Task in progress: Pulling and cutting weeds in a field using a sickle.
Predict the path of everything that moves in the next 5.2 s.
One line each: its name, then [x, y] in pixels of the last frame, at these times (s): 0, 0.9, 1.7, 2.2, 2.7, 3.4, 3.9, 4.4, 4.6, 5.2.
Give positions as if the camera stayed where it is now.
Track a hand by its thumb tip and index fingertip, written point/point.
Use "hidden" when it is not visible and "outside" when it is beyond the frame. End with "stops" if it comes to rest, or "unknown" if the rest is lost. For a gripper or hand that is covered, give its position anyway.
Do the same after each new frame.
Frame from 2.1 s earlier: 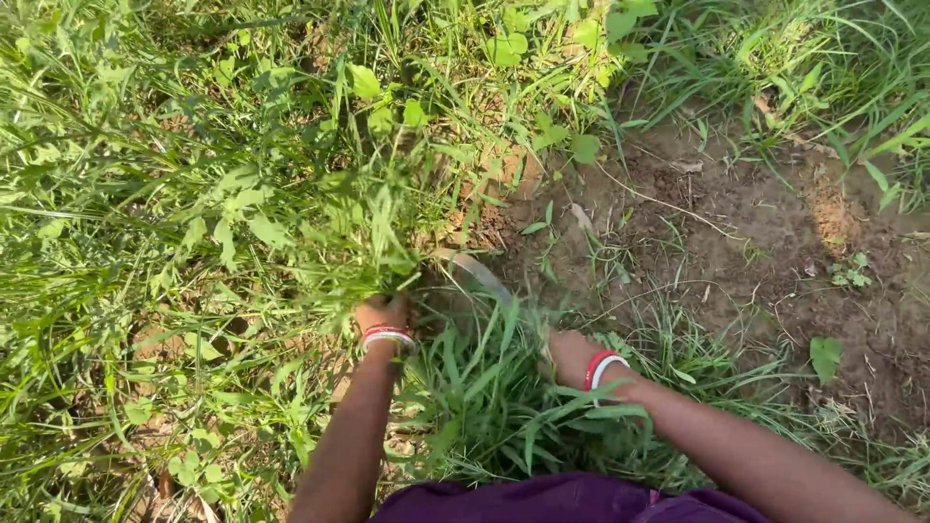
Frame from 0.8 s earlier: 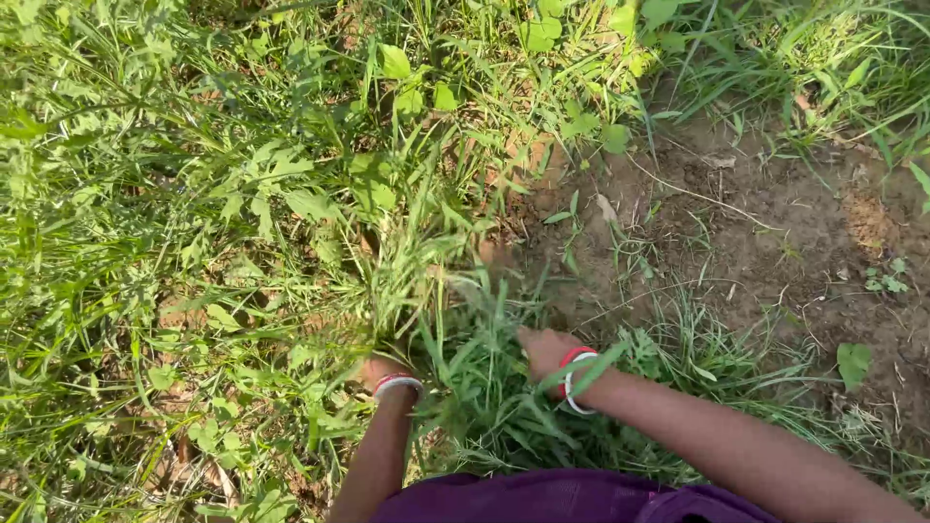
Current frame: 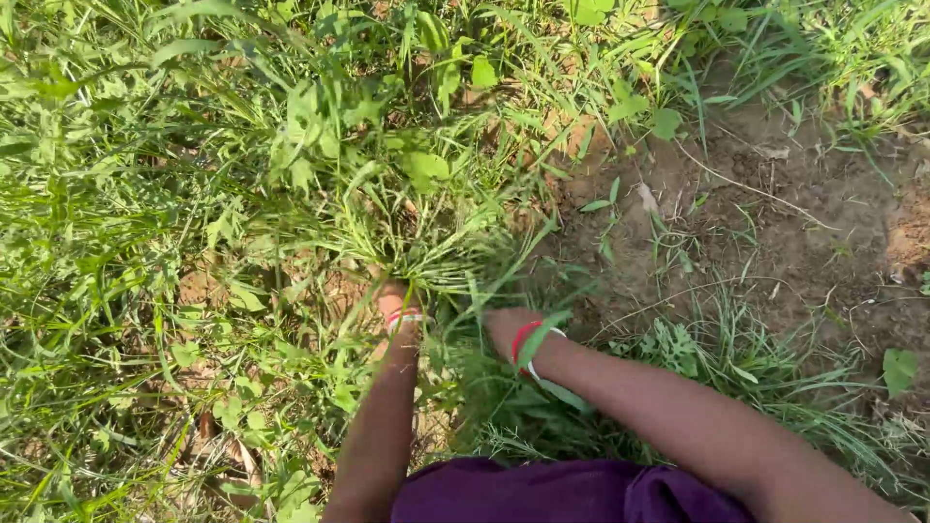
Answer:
curved sickle with wooden handle: [459, 302] [494, 350] [599, 270] [560, 250] [520, 254] [513, 266] [545, 307] [528, 259] [521, 257] [553, 277]
bunch of grass and weeds: [404, 247] [394, 251] [598, 364] [562, 352] hidden hidden hidden hidden hidden hidden
handful of mixed grass: hidden hidden hidden hidden [409, 190] [399, 217] [421, 210] [407, 203] [408, 193] [392, 211]
left hand: [405, 283]/[392, 279] [415, 297]/[403, 302] [556, 407]/[554, 381] [471, 232]/[453, 231] [445, 220]/[437, 222] [428, 246]/[412, 256] [450, 259]/[445, 263] [434, 244]/[423, 247] [458, 223]/[425, 221] [407, 234]/[391, 240]
right hand: [510, 345]/[494, 328] [545, 394]/[534, 376] [646, 330]/[649, 317] [588, 319]/[596, 299] [565, 316]/[551, 288] [554, 320]/[546, 301] [594, 379]/[591, 351] [570, 319]/[553, 284] [563, 310]/[542, 279] [584, 338]/[589, 336]

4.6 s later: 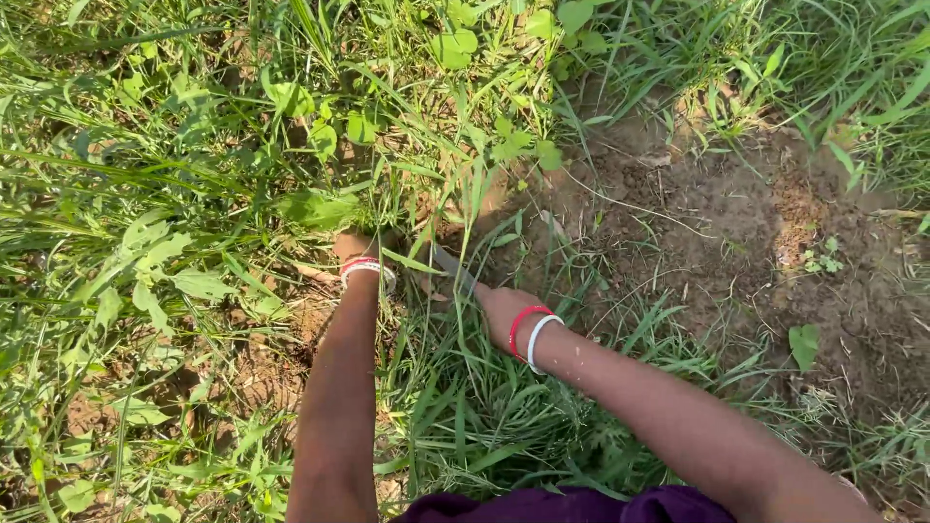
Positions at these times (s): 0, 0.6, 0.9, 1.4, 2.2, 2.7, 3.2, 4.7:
curved sickle with wooden handle: [453, 269] [487, 284] [424, 254] [458, 299] [421, 268] [536, 275] [479, 228] [554, 181]
handful of mixed grass: [337, 212] [320, 234] [317, 207] [282, 194] [321, 176] [367, 167] [436, 144] [523, 92]
left hand: [394, 236]/[360, 238] [341, 256]/[326, 264] [349, 225]/[301, 234] [312, 215]/[287, 227] [340, 213]/[321, 211] [392, 208]/[363, 215] [424, 196]/[404, 182] [496, 148]/[484, 145]
right hand: [501, 316]/[478, 287] [524, 341]/[530, 337] [452, 307]/[451, 283] [509, 358]/[501, 328] [465, 320]/[454, 290] [564, 350]/[571, 330] [493, 271]/[495, 251] [568, 232]/[563, 199]

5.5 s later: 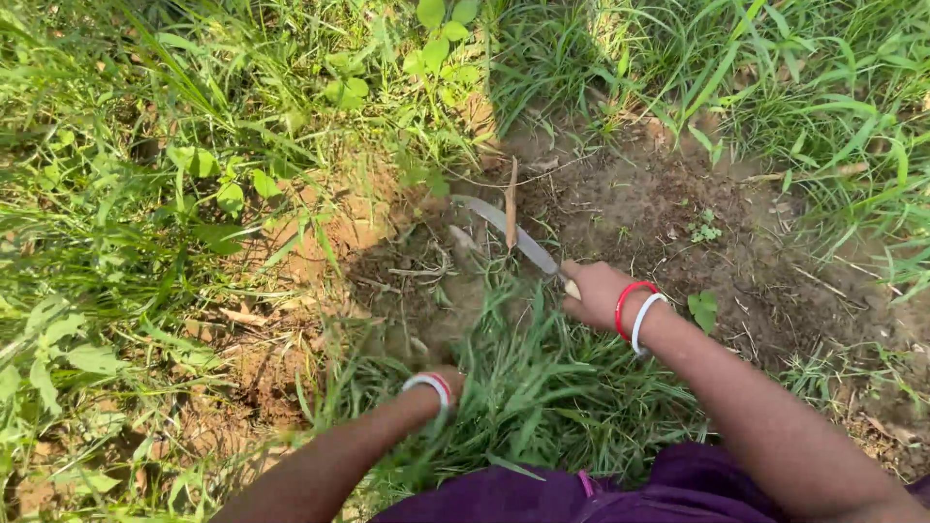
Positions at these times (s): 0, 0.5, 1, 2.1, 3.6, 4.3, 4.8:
curved sickle with wooden handle: [529, 247] [580, 219] [620, 183] [589, 233] [551, 317] [587, 358] [524, 315]
handful of mixed grass: [501, 370] [489, 352] hidden hidden hidden hidden hidden
left hand: [455, 397]/[454, 395] [419, 294]/[440, 253] [552, 195]/[554, 177] [497, 276]/[495, 271] [450, 326]/[445, 332] [464, 330]/[457, 326] [436, 312]/[404, 307]
right hand: [568, 302]/[563, 274] [631, 272]/[618, 240] [701, 225]/[648, 188] [650, 275]/[654, 265] [594, 369]/[591, 357] [647, 423]/[639, 401] [577, 372]/[569, 348]

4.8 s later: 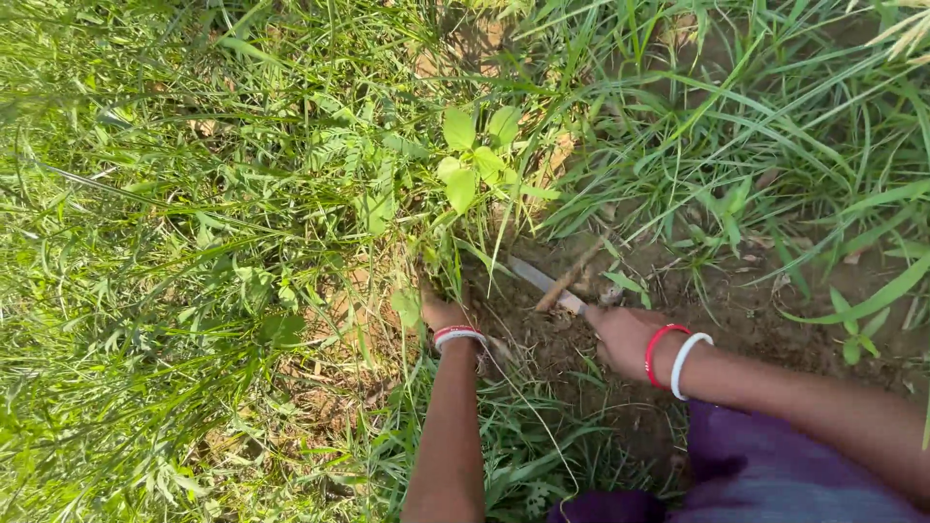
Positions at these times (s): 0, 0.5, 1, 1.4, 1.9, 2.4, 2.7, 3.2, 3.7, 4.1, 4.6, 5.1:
curved sickle with wooden handle: [549, 286] [633, 303] [695, 264] [643, 250] [667, 252] [619, 221] [660, 296] [590, 233] [649, 286] [609, 258] [639, 244] [545, 196]
bunch of broad-leaved weeds and grass: [471, 167] [471, 167] [471, 167] [471, 167] [471, 167] [539, 158] [500, 239] [481, 199] [454, 291] [420, 301] [466, 288] [436, 166]
left hand: [460, 282]/[428, 279] [539, 269]/[531, 265] [571, 238]/[558, 232] [582, 205]/[566, 206] [495, 224]/[499, 235] [510, 203]/[524, 206] [501, 262]/[510, 255] [480, 258]/[484, 255] [492, 304]/[486, 287] [460, 276]/[454, 278] [471, 245]/[453, 267] [488, 188]/[452, 195]
right hand: [607, 344]/[598, 318] [693, 380]/[689, 352] [729, 345]/[740, 318] [688, 322]/[687, 301] [696, 323]/[701, 299] [652, 264]/[639, 231] [711, 373]/[713, 345] [625, 289]/[619, 261] [694, 352]/[689, 320] [656, 319]/[654, 287] [681, 304]/[678, 273] [588, 229]/[575, 212]

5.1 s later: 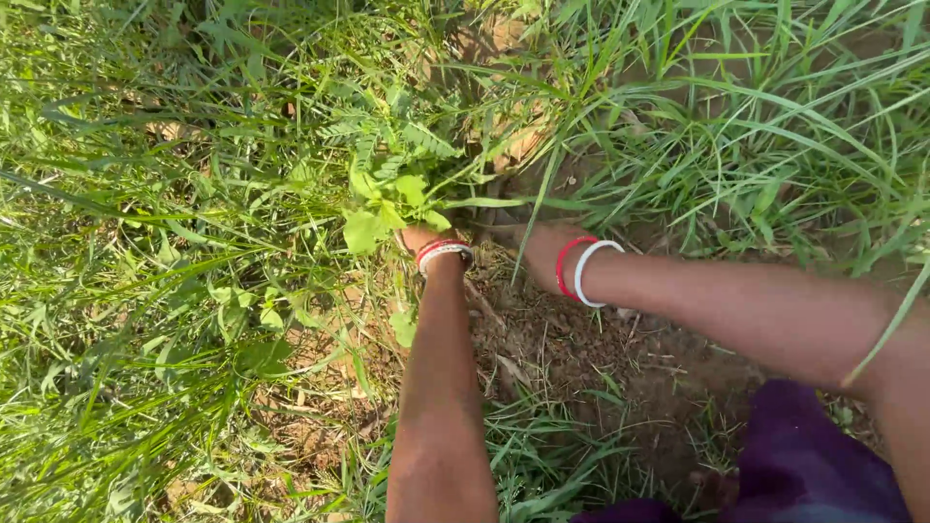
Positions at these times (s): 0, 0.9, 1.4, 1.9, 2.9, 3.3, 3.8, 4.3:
curved sickle with wooden handle: [501, 232] [573, 243] [581, 294] [524, 262] [439, 264] [552, 282] [546, 272] [488, 233]
bunch of broad-leaved weeds and grass: [391, 206] [378, 247] [410, 214] [374, 314] [305, 270] [510, 345] [327, 360] [327, 235]
left hand: [450, 223]/[416, 230] [448, 252]/[444, 241] [451, 250]/[442, 252] [443, 326]/[423, 314] [359, 316]/[344, 315] [533, 393]/[514, 400] [371, 371]/[371, 373] [394, 242]/[378, 253]
right hand: [547, 264]/[534, 247] [608, 294]/[608, 265] [634, 352]/[620, 314] [568, 307]/[556, 275] [477, 282]/[468, 266] [616, 337]/[613, 316] [618, 315]/[600, 284] [532, 276]/[525, 247]

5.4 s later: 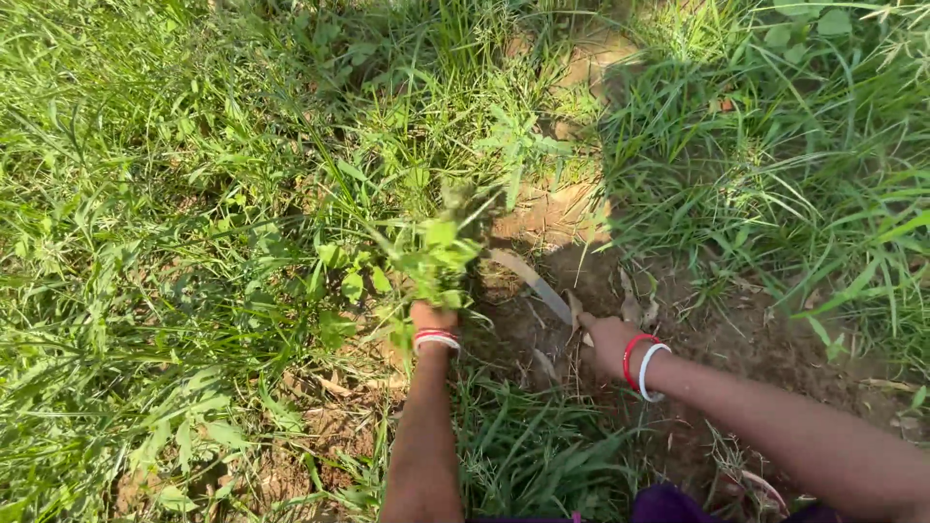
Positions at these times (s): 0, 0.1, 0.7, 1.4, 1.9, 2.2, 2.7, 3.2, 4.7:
curved sickle with wooden handle: [549, 296] [541, 296] [483, 298] [529, 307] [476, 285] [473, 291] [421, 273] [478, 357] [395, 393]
bunch of broad-leaved weeds and grass: [434, 259] [349, 275] [374, 242] [453, 251] [340, 232] [343, 220] [395, 217] [174, 184] [345, 320]
left hand: [446, 306]/[442, 309] [401, 302]/[389, 311] [416, 268]/[409, 274] [446, 301]/[427, 304] [371, 272]/[359, 261] [374, 267]/[359, 253] [389, 245]/[378, 245] [266, 217]/[223, 218] [352, 393]/[337, 379]
right hand: [587, 353]/[581, 318] [577, 350]/[571, 319] [509, 347]/[505, 325] [571, 358]/[561, 333] [498, 334]/[499, 314] [487, 349]/[496, 337] [440, 302]/[421, 278] [525, 413]/[514, 391] [430, 436]/[416, 412]

